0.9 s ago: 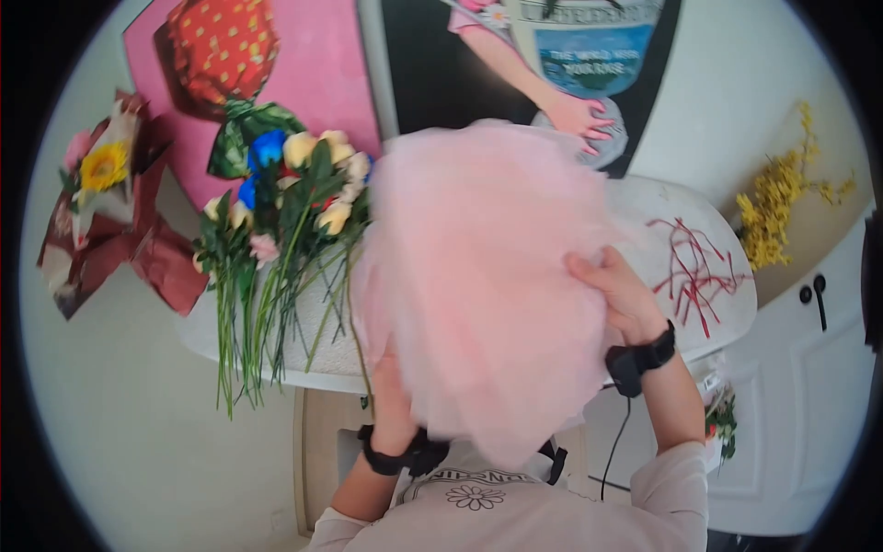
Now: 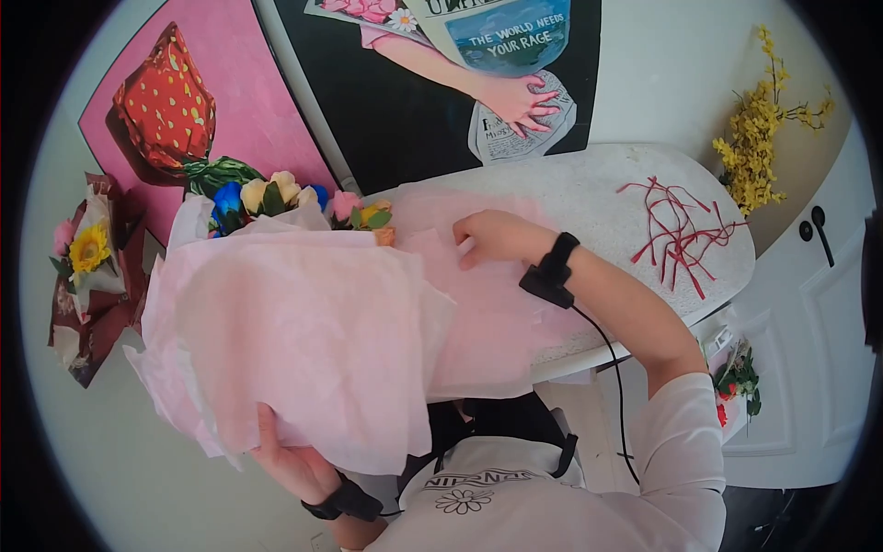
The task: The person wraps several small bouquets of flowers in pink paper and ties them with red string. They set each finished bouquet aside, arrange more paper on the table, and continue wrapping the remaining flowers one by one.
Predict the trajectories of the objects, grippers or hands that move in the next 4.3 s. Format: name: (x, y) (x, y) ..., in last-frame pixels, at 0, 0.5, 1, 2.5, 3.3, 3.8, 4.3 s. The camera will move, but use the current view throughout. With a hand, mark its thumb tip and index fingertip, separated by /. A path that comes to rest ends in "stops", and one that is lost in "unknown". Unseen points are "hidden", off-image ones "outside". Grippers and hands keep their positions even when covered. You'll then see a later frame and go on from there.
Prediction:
stack of pink wrapping paper: (297, 345) (450, 305) (457, 292) (498, 267) (446, 267) (514, 272) (579, 248)
left hand: (259, 409)/(243, 388) (384, 347)/(360, 320) (400, 320)/(384, 292) (432, 325)/(427, 301) (409, 297)/(409, 276) (454, 281)/(430, 255) (480, 386)/(485, 388)
right hand: (466, 269)/(460, 242) (494, 212)/(502, 188) (501, 225)/(505, 222) (605, 233)/(587, 214) (508, 176)/(486, 180) (608, 174)/(573, 219) (638, 249)/(631, 229)

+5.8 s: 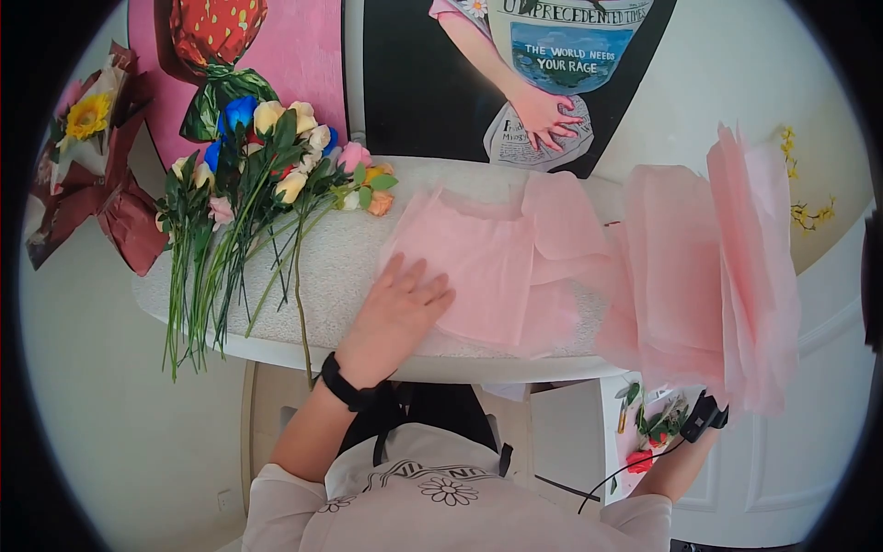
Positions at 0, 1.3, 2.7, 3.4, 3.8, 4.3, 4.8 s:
stack of pink wrapping paper: hidden hidden hidden (661, 247) (668, 169) (484, 258) (462, 275)
single folded pink paper sheet: (563, 224) (522, 199) (502, 227) (538, 164) hidden hidden hidden
left hand: (425, 320)/(444, 292) (478, 174)/(467, 170) (483, 270)/(432, 279) (472, 231)/(463, 226) (491, 326)/(502, 294) (477, 392)/(485, 371) (443, 373)/(470, 328)

